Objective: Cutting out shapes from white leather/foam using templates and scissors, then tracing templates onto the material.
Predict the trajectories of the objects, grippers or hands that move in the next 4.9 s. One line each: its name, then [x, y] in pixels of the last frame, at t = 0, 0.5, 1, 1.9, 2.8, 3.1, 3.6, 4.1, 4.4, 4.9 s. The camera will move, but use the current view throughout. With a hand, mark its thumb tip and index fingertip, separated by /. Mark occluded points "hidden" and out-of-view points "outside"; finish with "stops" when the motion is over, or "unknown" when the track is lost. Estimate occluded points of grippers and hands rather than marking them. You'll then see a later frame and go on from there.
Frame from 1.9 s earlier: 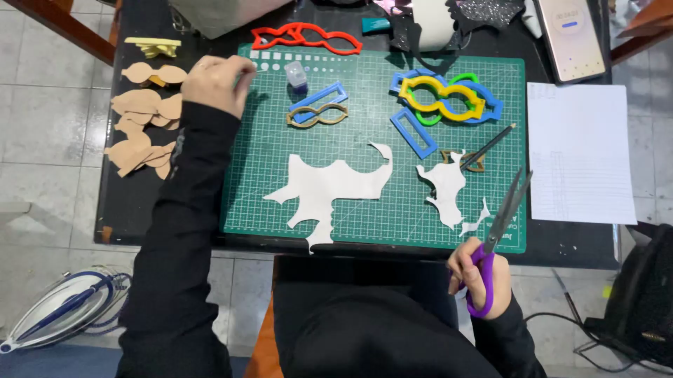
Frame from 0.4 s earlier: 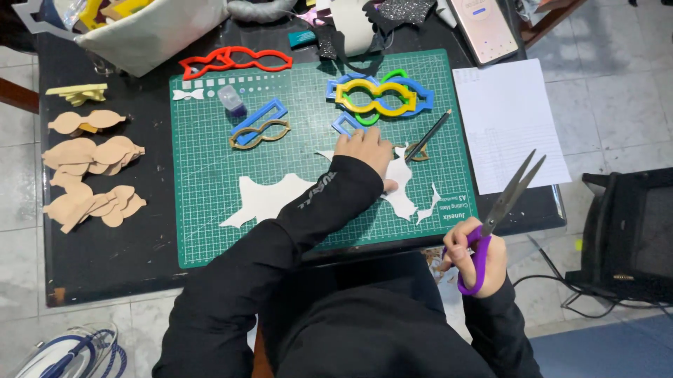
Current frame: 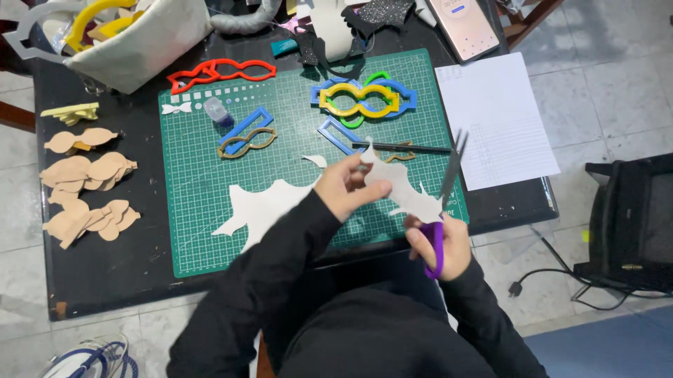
purple-handled scissors: [441, 213] [446, 189] [451, 184] [389, 236] [396, 238] [399, 240] [402, 241] stops
smaller white leather scrap: [397, 189] [395, 201] [368, 181] [370, 177] [374, 179] [378, 181] [381, 185] [384, 189] [390, 196] [390, 197]
left hand: [392, 188]/[384, 162] [392, 222]/[384, 214] [371, 204]/[366, 204] [375, 203]/[371, 197] [378, 207]/[372, 207] [379, 211]/[373, 213] [386, 214]/[367, 228] [382, 212]/[350, 234] [385, 216]/[355, 237] [388, 217]/[355, 237]
right hand: [407, 232]/[415, 237] [401, 204]/[415, 221] [406, 203]/[411, 207] [374, 273]/[378, 262] [376, 277]/[385, 265] [381, 282]/[388, 267] [390, 279]/[398, 271] [390, 285]/[402, 275] [393, 283]/[401, 270] [395, 286]/[410, 275]

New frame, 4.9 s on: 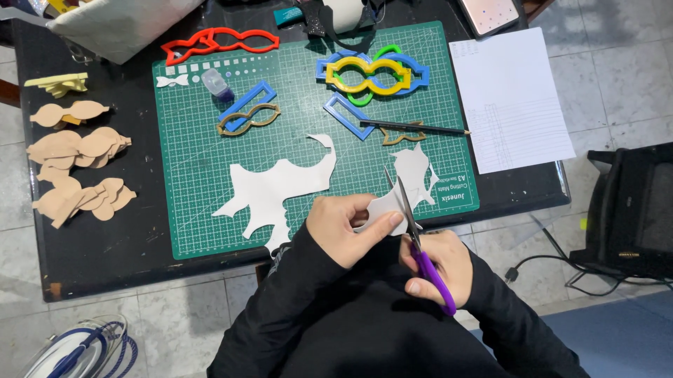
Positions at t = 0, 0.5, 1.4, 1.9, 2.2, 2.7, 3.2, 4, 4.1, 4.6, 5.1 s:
smaller white leather scrap: [400, 192] [396, 193] [408, 194] [407, 201] [404, 200] [401, 201] [406, 209] [405, 217] stops
left hand: [399, 214]/[363, 234] [396, 213]/[391, 218] [402, 207]/[399, 211] [407, 215]/[401, 219] [404, 214]/[398, 219] [402, 203]/[391, 210] [407, 210]/[399, 216] [407, 211]/[390, 224] [406, 211]/[386, 228] [406, 214]/[384, 230] [409, 215]/[391, 228]
right hand: [405, 287]/[418, 274] [401, 284]/[419, 275] [403, 283]/[409, 269] [403, 281]/[400, 272] [399, 279]/[403, 272] [395, 277]/[400, 268] [404, 277]/[392, 271] [405, 275]/[397, 264] [406, 277]/[400, 269] [410, 279]/[421, 271] [413, 278]/[412, 276]

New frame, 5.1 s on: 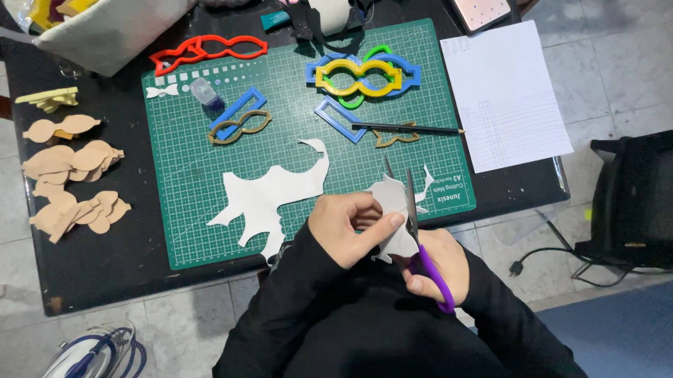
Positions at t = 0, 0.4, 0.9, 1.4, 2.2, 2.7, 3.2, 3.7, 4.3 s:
purple-handled scissors: [416, 239] [416, 239] [420, 235] [415, 232] [414, 234] [415, 237] [417, 237] [416, 238] [402, 240]
smaller white leather scrap: [396, 216] [394, 215] [396, 210] [389, 203] [383, 203] [383, 209] stops
left hand: [400, 217]/[384, 230] [400, 215]/[373, 232] [405, 228]/[381, 226] [395, 216]/[387, 203] [383, 213]/[377, 228] [385, 221]/[378, 234] [384, 223]/[377, 236] [383, 218]/[383, 229] [385, 214]/[383, 223]
right hand: [407, 280]/[408, 276] [406, 278]/[418, 270] [405, 271]/[421, 267] [393, 273]/[406, 259] [407, 290]/[422, 264] [409, 290]/[431, 263] [412, 290]/[437, 268] [413, 288]/[436, 269] [385, 284]/[392, 270]

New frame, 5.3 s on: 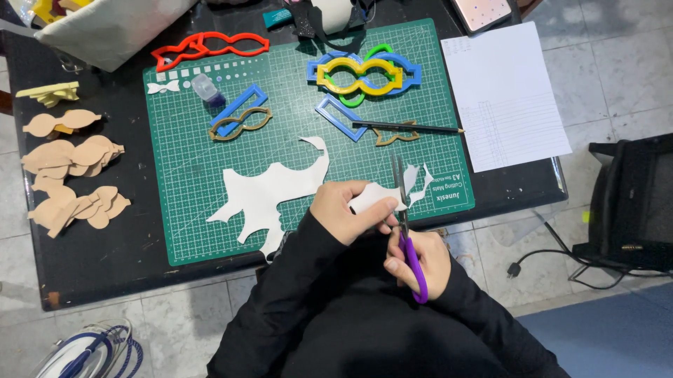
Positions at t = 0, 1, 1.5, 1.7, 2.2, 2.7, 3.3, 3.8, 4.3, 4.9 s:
purple-handled scissors: [404, 227] [429, 193] [395, 247] [393, 234] [396, 235] [398, 235] [402, 234] stops
smaller white leather scrap: [379, 198] [385, 185] [378, 172] [382, 178] [386, 181] [389, 183] [394, 187] [402, 190] stops
small rounded white offcut: [409, 176] [391, 151] stops
left hand: [393, 203]/[391, 213] [384, 207]/[376, 201] [373, 196]/[371, 195] [379, 201]/[376, 202] [382, 203]/[379, 207] [384, 205]/[379, 204] [379, 208]/[380, 206] [382, 210]/[383, 208] [381, 211]/[382, 212] [382, 213]/[384, 214]
right hand: [382, 261]/[398, 265] [393, 214]/[399, 212] [381, 283]/[388, 274] [378, 274]/[386, 263] [380, 270]/[387, 262] [383, 272]/[394, 265] [388, 280]/[397, 261] [394, 285]/[408, 269] [393, 283]/[407, 262] [394, 282]/[412, 265]

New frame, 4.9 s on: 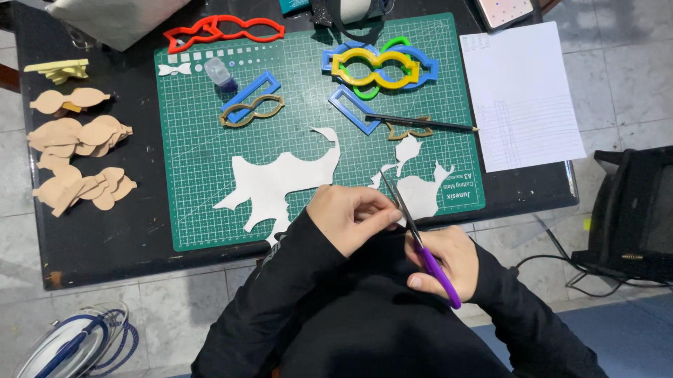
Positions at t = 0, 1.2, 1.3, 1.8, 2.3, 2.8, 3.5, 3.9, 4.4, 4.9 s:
left hand: [396, 214]/[397, 215] [391, 207]/[390, 207] [392, 207]/[390, 207] [390, 205]/[387, 200] [398, 207]/[395, 206] [401, 206]/[396, 205] [401, 206]/[398, 202] [399, 207]/[395, 206] [401, 211]/[395, 209] [407, 210]/[398, 205]
right hand: [403, 284]/[421, 268] [384, 276]/[396, 260] [383, 275]/[395, 261] [381, 275]/[396, 264] [387, 277]/[393, 258] [391, 268]/[395, 262] [390, 268]/[397, 255] [399, 274]/[408, 259] [404, 282]/[422, 273] [397, 271]/[414, 266]

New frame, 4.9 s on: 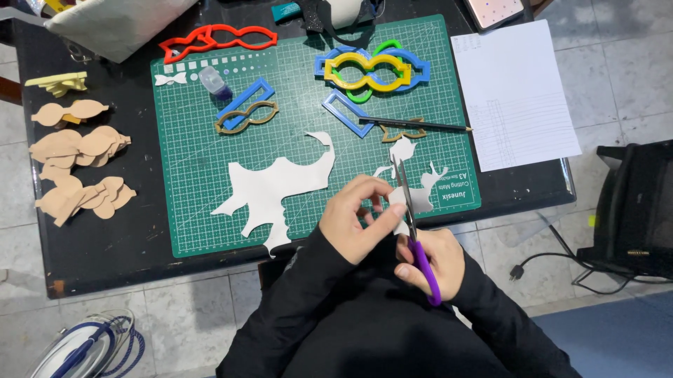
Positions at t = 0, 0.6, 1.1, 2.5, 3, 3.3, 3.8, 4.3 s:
purple-handled scissors: [412, 231] [415, 229] [418, 229] [416, 234] [404, 234] [404, 232] [402, 226] [473, 201]
smaller white leather scrap: [414, 202] [399, 203] [393, 207] [389, 214] [388, 217] [388, 216] [384, 209] [388, 193]
white bow-shaped cutout: hidden hidden hidden hidden hidden hidden [392, 203] [363, 207]
left hand: [400, 208]/[392, 203] [394, 198]/[391, 198] [393, 205]/[389, 204] [395, 210]/[393, 212] [396, 206]/[394, 209] [394, 204]/[393, 210] [389, 199]/[390, 202] [360, 211]/[359, 202]
right hand: [393, 269]/[411, 264] [403, 277]/[415, 260] [414, 286]/[421, 262] [405, 286]/[418, 271] [386, 273]/[392, 263] [383, 269]/[394, 265] [382, 257]/[394, 265] [436, 224]/[448, 233]

